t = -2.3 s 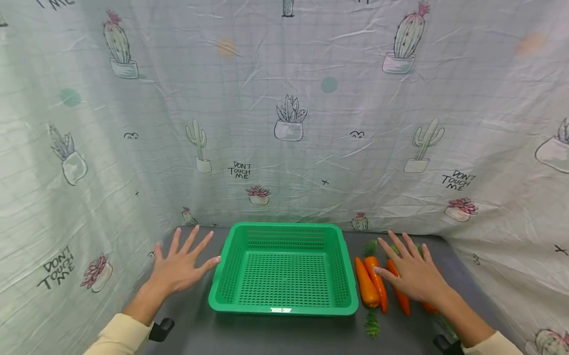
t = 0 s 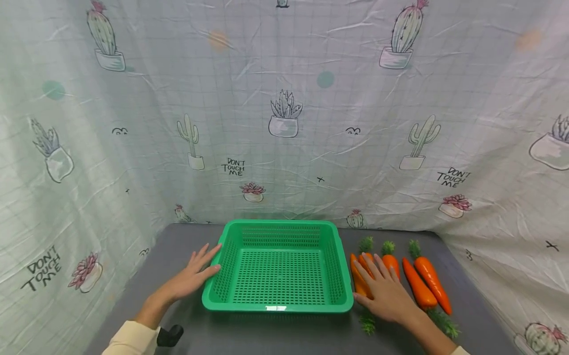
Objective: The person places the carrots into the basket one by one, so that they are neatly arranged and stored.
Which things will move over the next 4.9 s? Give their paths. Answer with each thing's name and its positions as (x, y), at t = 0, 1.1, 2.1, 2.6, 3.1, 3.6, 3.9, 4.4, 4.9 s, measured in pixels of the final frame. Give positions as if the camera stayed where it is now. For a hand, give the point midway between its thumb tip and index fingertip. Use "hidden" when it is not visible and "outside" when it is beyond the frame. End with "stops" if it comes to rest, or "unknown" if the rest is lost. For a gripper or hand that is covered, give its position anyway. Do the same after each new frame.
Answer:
orange toy carrot: (359, 282) (359, 282) (359, 282) (357, 279) (357, 278) (359, 280) (360, 278) (361, 273) (363, 268)
right hand: (351, 277) (350, 282) (356, 284) (355, 286) (354, 289) (360, 286) (362, 285) (363, 282) (366, 278)

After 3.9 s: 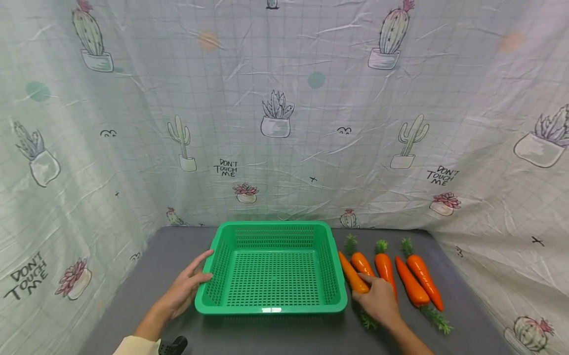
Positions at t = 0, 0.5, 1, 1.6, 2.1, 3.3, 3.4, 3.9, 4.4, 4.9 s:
orange toy carrot: (353, 277) (354, 272) (356, 267) (358, 261) (357, 259) (350, 253) (349, 253) (344, 251) (340, 249) (338, 248)
right hand: (356, 283) (357, 281) (359, 276) (361, 269) (361, 266) (357, 261) (356, 261) (351, 260) (347, 257) (346, 255)

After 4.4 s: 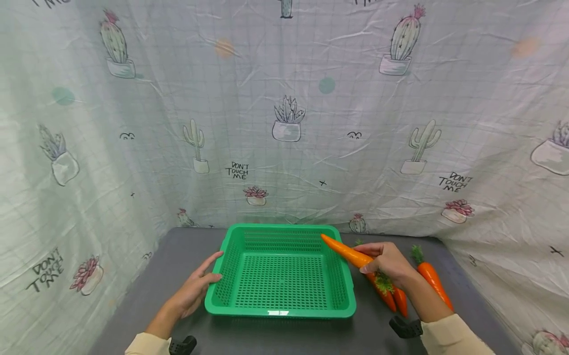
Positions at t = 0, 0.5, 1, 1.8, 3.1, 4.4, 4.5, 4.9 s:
orange toy carrot: (349, 253) (347, 253) (343, 252) (336, 251) (323, 248) (312, 247) stops
right hand: (356, 262) (355, 260) (350, 259) (342, 256) (331, 253) (320, 252) stops

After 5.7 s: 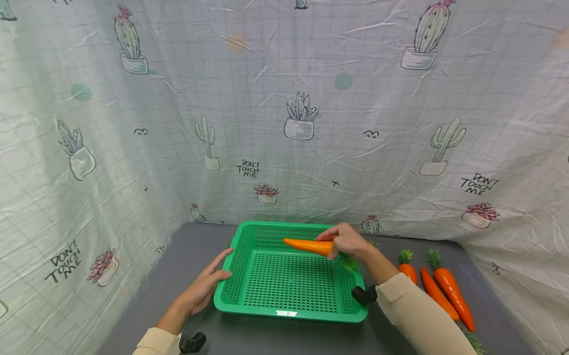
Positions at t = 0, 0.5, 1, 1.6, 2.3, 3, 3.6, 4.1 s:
orange toy carrot: (313, 247) (308, 246) (304, 246) (301, 247) (299, 246) (296, 247) stops
right hand: (322, 251) (318, 251) (314, 252) (311, 251) (308, 252) (306, 253) stops

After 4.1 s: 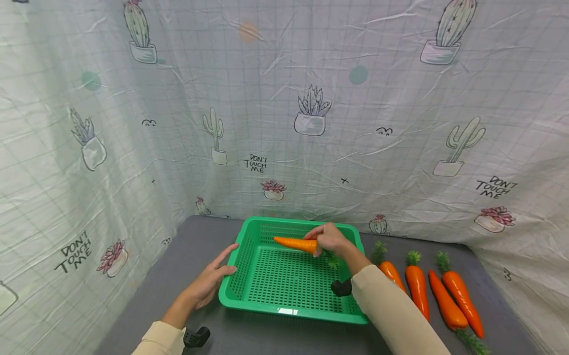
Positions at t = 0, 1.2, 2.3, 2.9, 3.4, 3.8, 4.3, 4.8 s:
orange toy carrot: (299, 244) (297, 247) (295, 251) (295, 251) (296, 252) stops
right hand: (309, 249) (305, 252) (304, 255) (304, 255) (311, 249) (317, 243) (329, 241) (348, 242)

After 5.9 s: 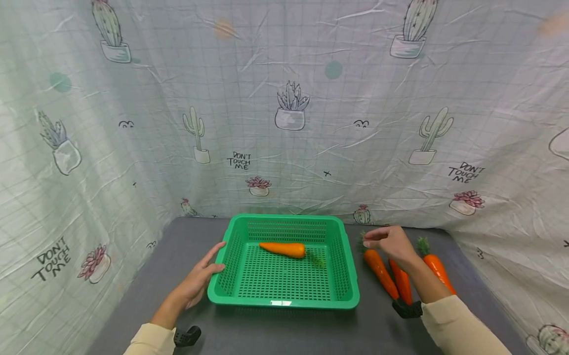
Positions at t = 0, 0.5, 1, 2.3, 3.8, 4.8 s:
right hand: (363, 242) (374, 250) (378, 260) (374, 261) (376, 258) (376, 253)

